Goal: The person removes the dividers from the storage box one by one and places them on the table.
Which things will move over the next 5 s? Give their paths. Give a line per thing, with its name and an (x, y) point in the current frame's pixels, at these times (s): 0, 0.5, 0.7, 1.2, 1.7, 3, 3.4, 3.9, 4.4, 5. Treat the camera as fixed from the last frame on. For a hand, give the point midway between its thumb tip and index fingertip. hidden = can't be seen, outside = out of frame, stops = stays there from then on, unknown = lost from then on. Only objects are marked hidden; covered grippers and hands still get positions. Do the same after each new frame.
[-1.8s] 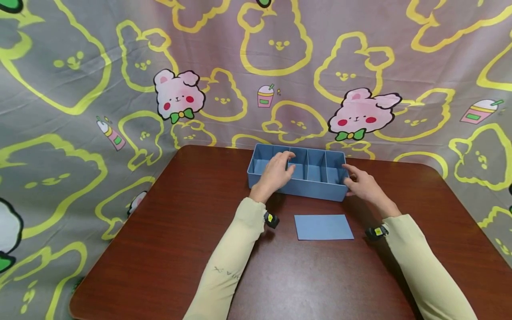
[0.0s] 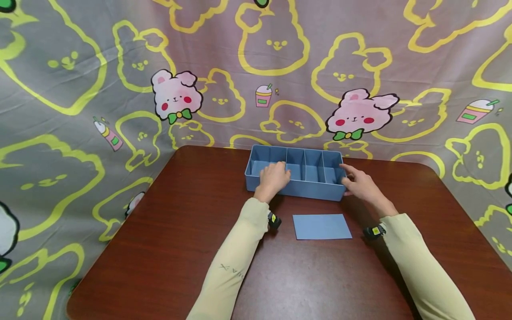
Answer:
blue plastic divider: (286, 162) (286, 161) (286, 162) (287, 160) (288, 158) (302, 153) (308, 155) (300, 159) (295, 166) (286, 177)
left hand: (288, 167) (288, 166) (287, 162) (289, 161) (288, 156) (291, 149) (294, 152) (284, 158) (279, 164) (272, 173)

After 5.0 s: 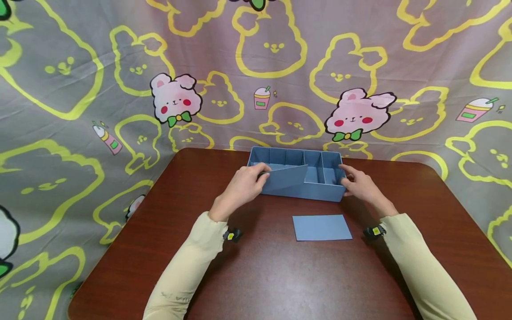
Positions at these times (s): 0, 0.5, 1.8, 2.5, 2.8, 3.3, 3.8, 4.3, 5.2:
blue plastic divider: (285, 177) (281, 189) (267, 206) (264, 213) (267, 209) (263, 208) (261, 215) (261, 218) (266, 219)
left hand: (271, 174) (268, 183) (259, 197) (255, 205) (258, 202) (255, 201) (253, 205) (255, 206) (277, 191)

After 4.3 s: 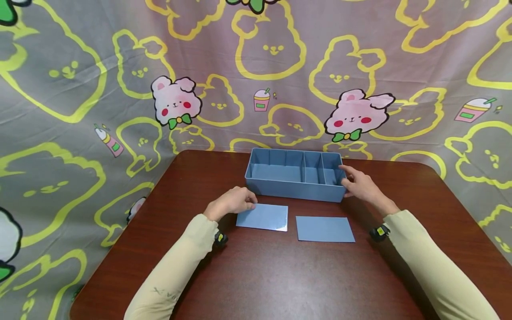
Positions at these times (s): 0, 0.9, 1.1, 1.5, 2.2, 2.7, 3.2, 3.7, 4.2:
left hand: (256, 207) (278, 192) (282, 187) (292, 175) (300, 163) (303, 163) (309, 165) (310, 168) (309, 171)

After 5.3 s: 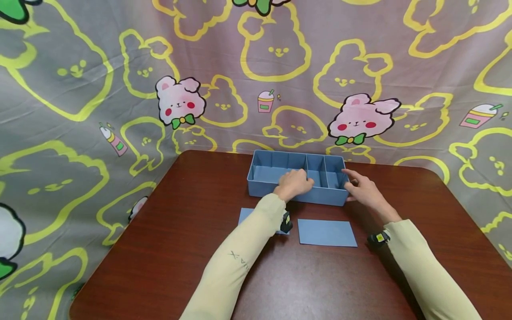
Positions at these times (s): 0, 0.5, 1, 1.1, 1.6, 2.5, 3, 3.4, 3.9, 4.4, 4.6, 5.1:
blue plastic divider: (306, 165) (306, 166) (308, 162) (308, 161) (307, 155) (307, 157) (305, 160) (299, 162) (290, 163) (280, 164) (276, 164) (267, 169)
left hand: (306, 184) (306, 183) (308, 176) (308, 175) (306, 169) (300, 160) (294, 157) (284, 162) (275, 164) (263, 167) (258, 167) (248, 171)

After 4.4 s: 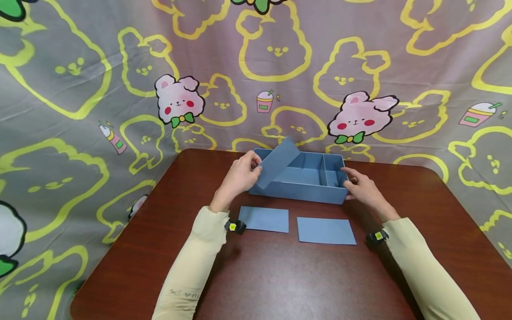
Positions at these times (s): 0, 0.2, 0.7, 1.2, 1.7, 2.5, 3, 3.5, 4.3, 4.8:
blue plastic divider: (278, 164) (274, 163) (256, 172) (240, 172) (229, 173) (220, 184) (218, 189) (219, 194) (220, 195) (226, 197)
left hand: (261, 166) (256, 167) (246, 170) (231, 171) (220, 173) (215, 184) (212, 192) (210, 201) stops

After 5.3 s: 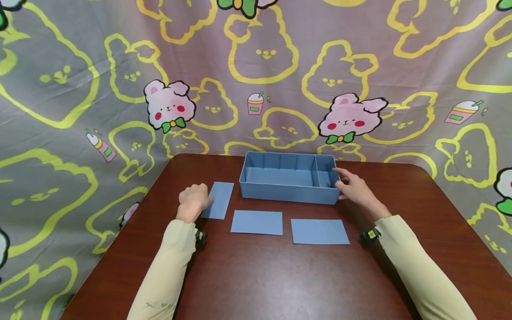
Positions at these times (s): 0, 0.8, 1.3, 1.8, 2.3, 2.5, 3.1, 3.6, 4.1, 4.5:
left hand: (208, 202) (221, 186) (233, 179) (248, 171) (261, 164) (266, 164) (285, 168) (298, 168) (308, 171) (313, 181)

